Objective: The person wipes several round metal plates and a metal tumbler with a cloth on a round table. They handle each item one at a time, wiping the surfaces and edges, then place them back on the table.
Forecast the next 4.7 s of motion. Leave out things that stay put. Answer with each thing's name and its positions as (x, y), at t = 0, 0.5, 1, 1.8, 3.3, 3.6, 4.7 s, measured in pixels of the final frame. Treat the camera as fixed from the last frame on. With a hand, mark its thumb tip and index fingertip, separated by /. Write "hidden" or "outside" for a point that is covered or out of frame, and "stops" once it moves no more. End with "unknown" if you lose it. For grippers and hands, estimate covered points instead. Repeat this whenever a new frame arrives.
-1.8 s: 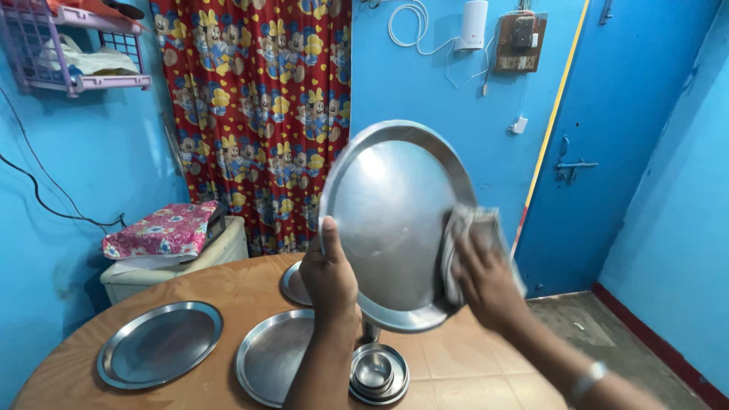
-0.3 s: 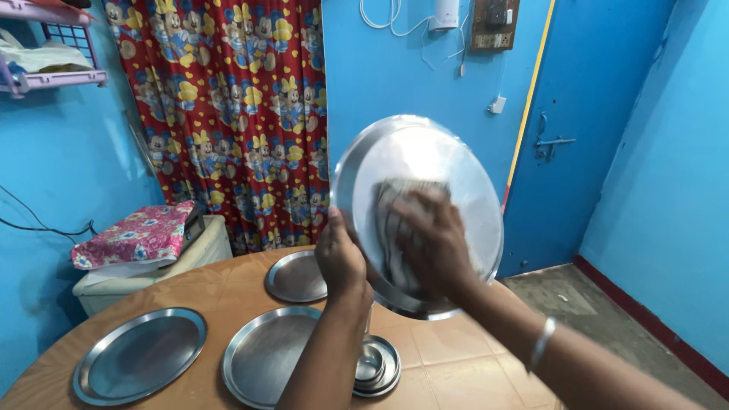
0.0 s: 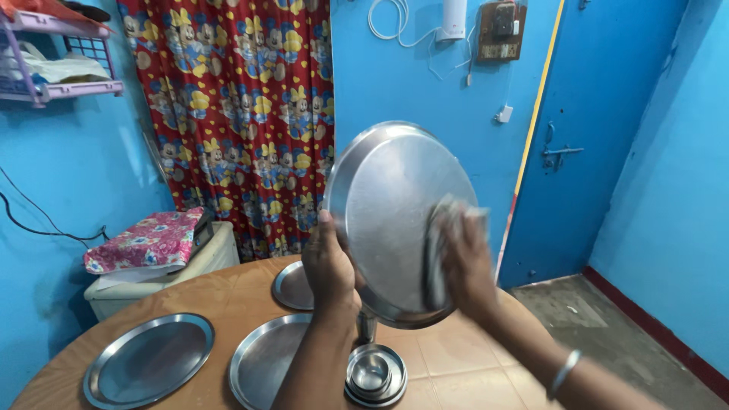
deep round steel plate: (401, 224) (415, 218) (428, 269) (439, 270) (438, 233) (450, 274) (486, 353)
grey striped cloth: (449, 248) (463, 236) (436, 194) (464, 216) (539, 260) (565, 271) (550, 359)
left hand: (322, 212)/(348, 227) (336, 211)/(364, 220) (374, 212)/(373, 248) (387, 220)/(383, 255) (331, 209)/(346, 244) (360, 256)/(359, 249) (426, 345)/(427, 342)
right hand: (443, 254)/(437, 218) (457, 235)/(464, 198) (441, 164)/(433, 145) (441, 192)/(447, 170) (561, 212)/(537, 201) (596, 247)/(568, 252) (539, 340)/(548, 339)

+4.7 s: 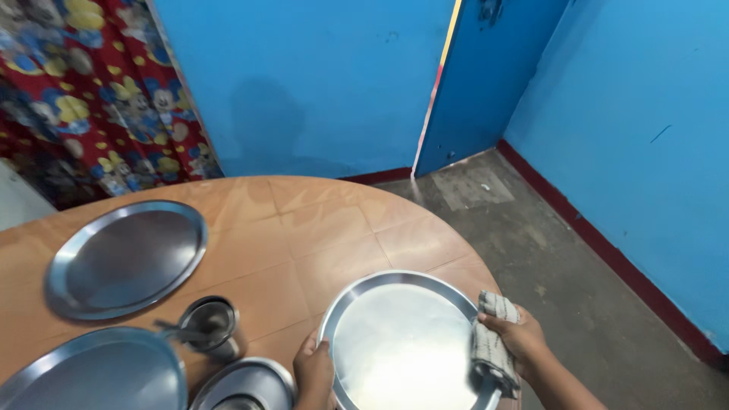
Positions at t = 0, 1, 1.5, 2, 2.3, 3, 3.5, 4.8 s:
deep round steel plate: (408, 347) (405, 303) (381, 315) stops
grey striped cloth: (496, 342) (477, 297) (481, 330) outside outside outside outside outside
left hand: (323, 339)/(326, 329) (348, 321)/(331, 300) (328, 386)/(319, 361) outside outside outside outside outside
right hand: (481, 317)/(492, 308) (483, 274)/(495, 272) (499, 300)/(490, 298) outside outside outside outside outside

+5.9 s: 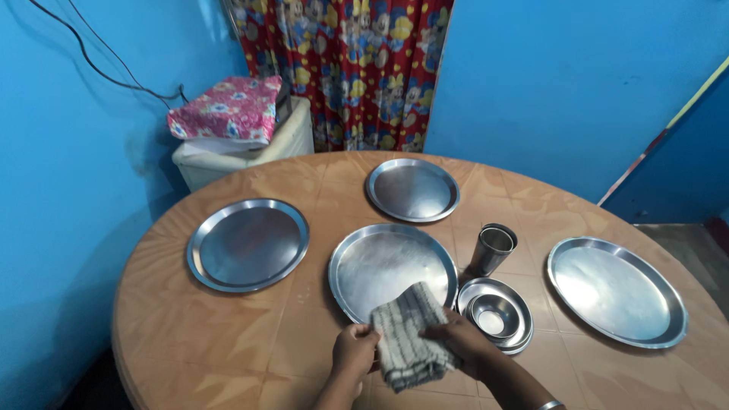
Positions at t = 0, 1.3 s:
grey striped cloth: (410, 335) (395, 310)
left hand: (379, 333)/(376, 332) (337, 289)/(340, 306)
right hand: (424, 333)/(417, 317) (397, 336)/(383, 309)

